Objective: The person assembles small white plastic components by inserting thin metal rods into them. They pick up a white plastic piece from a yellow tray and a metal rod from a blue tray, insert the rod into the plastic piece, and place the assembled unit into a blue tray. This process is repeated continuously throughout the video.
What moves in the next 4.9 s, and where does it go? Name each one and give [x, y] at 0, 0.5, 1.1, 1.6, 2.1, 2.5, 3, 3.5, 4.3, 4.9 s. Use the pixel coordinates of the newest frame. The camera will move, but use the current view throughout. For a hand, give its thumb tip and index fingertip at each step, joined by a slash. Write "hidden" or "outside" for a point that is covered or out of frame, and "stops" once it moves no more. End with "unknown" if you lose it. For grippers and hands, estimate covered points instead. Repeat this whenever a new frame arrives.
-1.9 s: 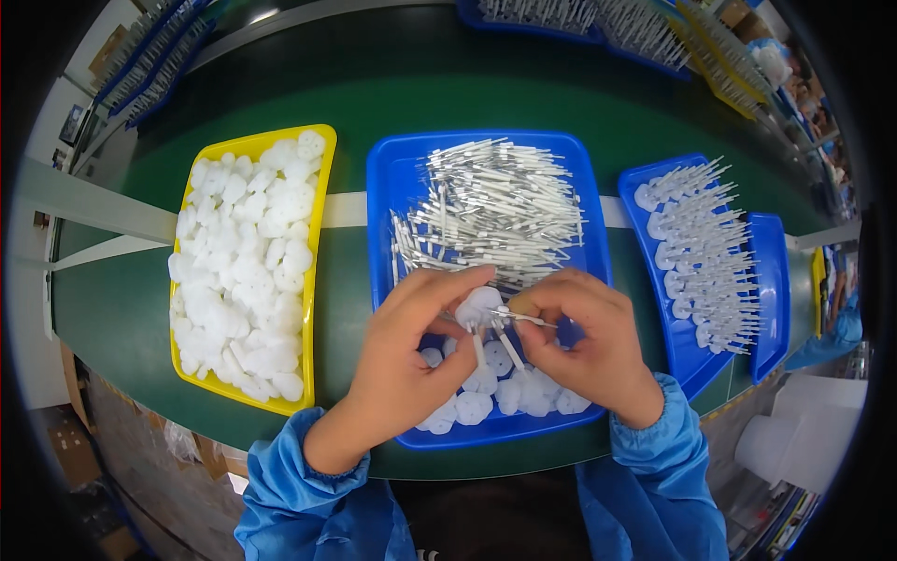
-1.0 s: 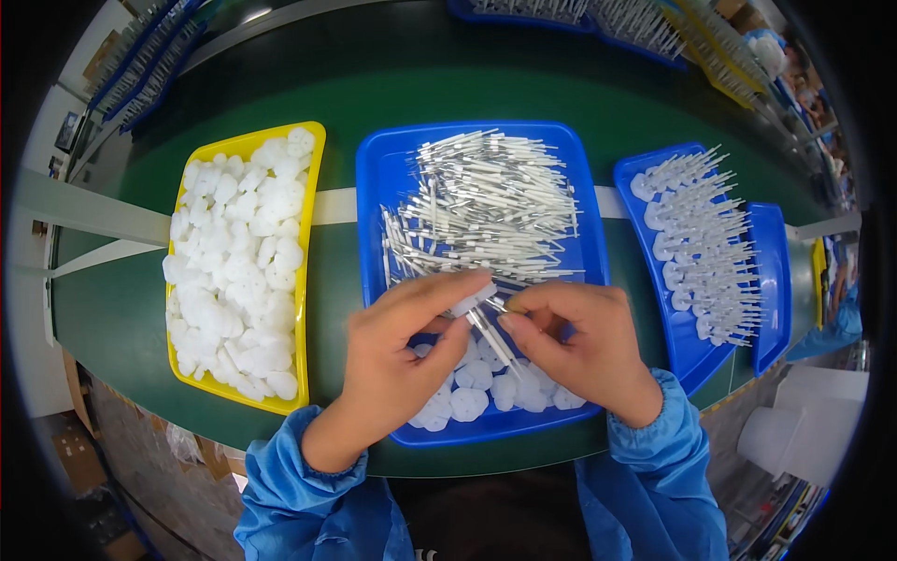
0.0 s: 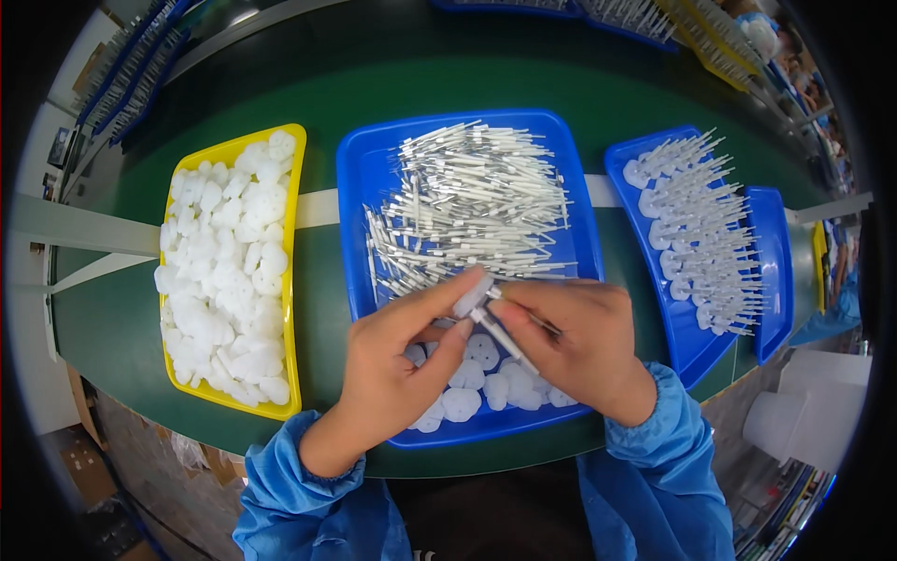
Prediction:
white plastic disc with rods: [472, 297] [464, 301] [474, 315] [506, 342] [506, 316] [507, 325] [694, 343] [708, 341] stops
white plastic disc: hidden hidden hidden hidden hidden hidden hidden hidden [446, 304] [453, 276]
thin white metal-tipped rod: hidden hidden hidden hidden hidden hidden hidden hidden [551, 284] [486, 293]
left hand: [467, 329]/[469, 269] [472, 334]/[471, 266] [478, 353]/[485, 271] [475, 356]/[519, 292] [459, 341]/[494, 272] [482, 328]/[485, 318] [430, 346]/[448, 322] [421, 351]/[437, 324] [426, 316]/[441, 289] [449, 298]/[446, 245]
right hand: [495, 311]/[502, 297] [520, 341]/[501, 289] [530, 343]/[494, 310] [523, 339]/[524, 322] [525, 325]/[526, 307] [521, 329]/[518, 315] [687, 359]/[699, 356] [707, 364]/[715, 364] [581, 288]/[579, 281] [496, 306]/[494, 287]

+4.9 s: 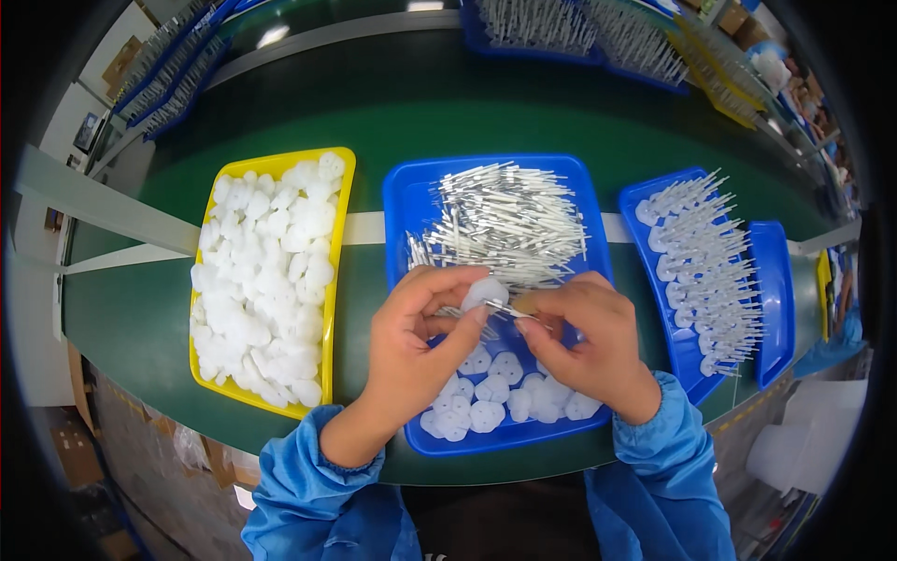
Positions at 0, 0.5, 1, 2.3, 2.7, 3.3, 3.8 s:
white plastic disc: [485, 297] [477, 305] [476, 303] [492, 314] [497, 314] [503, 325] [511, 337]
thin white metal-tipped rod: [513, 313] [510, 328] [522, 327] [512, 314] [541, 328] hidden hidden
left hand: [480, 316]/[480, 270] [475, 316]/[483, 275] [480, 317]/[484, 268] [480, 332]/[498, 290] [503, 344]/[498, 285] [503, 354]/[514, 286] [504, 364]/[528, 292]
right hand: [521, 325]/[521, 308] [516, 344]/[515, 323] [517, 341]/[521, 324] [515, 323]/[522, 314] [516, 328]/[521, 313] [537, 346]/[520, 320] [545, 365]/[530, 341]

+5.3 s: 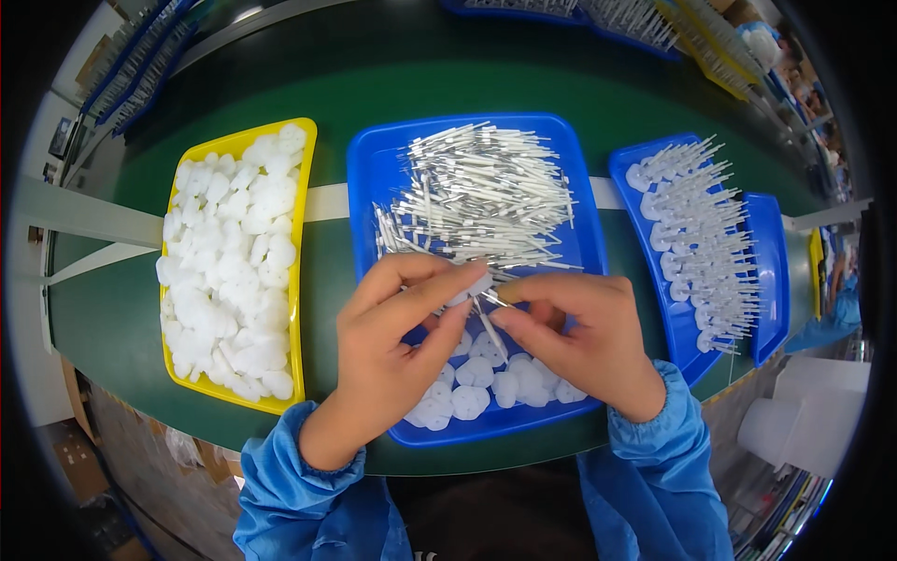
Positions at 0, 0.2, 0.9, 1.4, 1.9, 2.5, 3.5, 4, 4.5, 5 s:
white plastic disc: [469, 288] [477, 292] [476, 297] [485, 303] [490, 310] [494, 310] [457, 283] stops
thin white metal-tipped rod: [491, 330] [498, 339] [499, 329] hidden hidden hidden [456, 342] [462, 330] [457, 333] [481, 335]
thin white metal-tipped rod: [502, 303] [497, 299] [496, 295] hidden hidden hidden [485, 336] [504, 326] [492, 336] [493, 324]
thin white metal-tipped rod: hidden hidden hidden hidden hidden hidden hidden [520, 283] [519, 308] [512, 310]
left hand: [460, 309]/[480, 261] [461, 311]/[486, 266] [469, 324]/[483, 269] [483, 338]/[493, 264] [486, 345]/[508, 266] [488, 348]/[505, 263] [452, 303]/[471, 257] [442, 320]/[479, 242] [445, 315]/[464, 246] [451, 312]/[475, 261]
right hand: [500, 320]/[510, 306] [494, 323]/[506, 315] [498, 311]/[506, 297] [526, 332]/[507, 298] [537, 331]/[510, 297] [539, 354]/[517, 310] [545, 316]/[538, 298] [538, 298]/[530, 279] [529, 318]/[505, 293] [509, 323]/[509, 304]

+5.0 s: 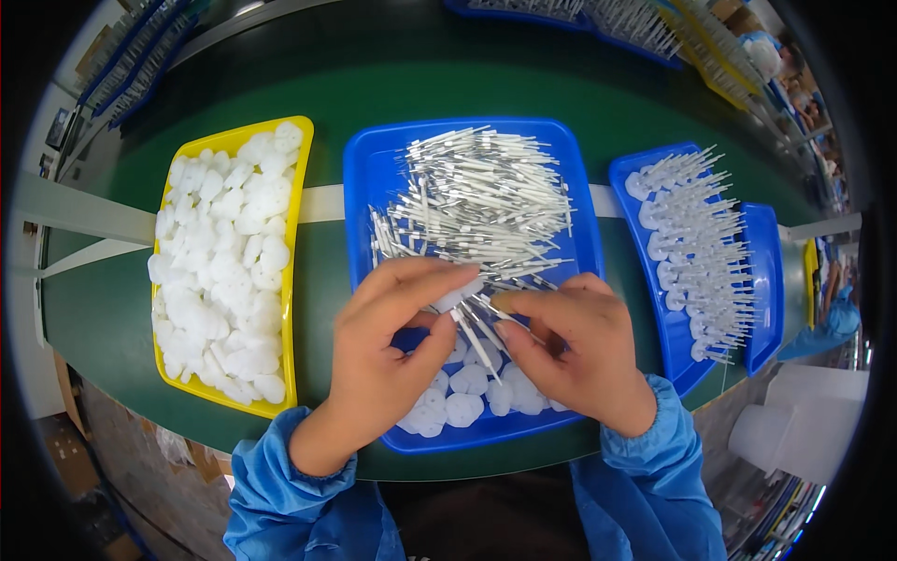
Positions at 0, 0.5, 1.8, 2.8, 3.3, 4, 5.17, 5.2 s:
white plastic disc: [458, 292] [477, 309] [485, 318] [498, 334] [508, 348] [509, 332] stops
left hand: [445, 319]/[471, 269] [455, 330]/[486, 283] [489, 353]/[500, 276] [489, 365]/[513, 280] [484, 363]/[532, 302] [482, 344]/[503, 310] [491, 326]/[493, 318] [484, 325]/[487, 317]
right hand: [503, 331]/[504, 312] [496, 321]/[508, 317] [539, 349]/[502, 316] [553, 357]/[517, 326] [528, 345]/[525, 322] [531, 338]/[529, 319] [538, 335]/[536, 328] [530, 334]/[528, 328]

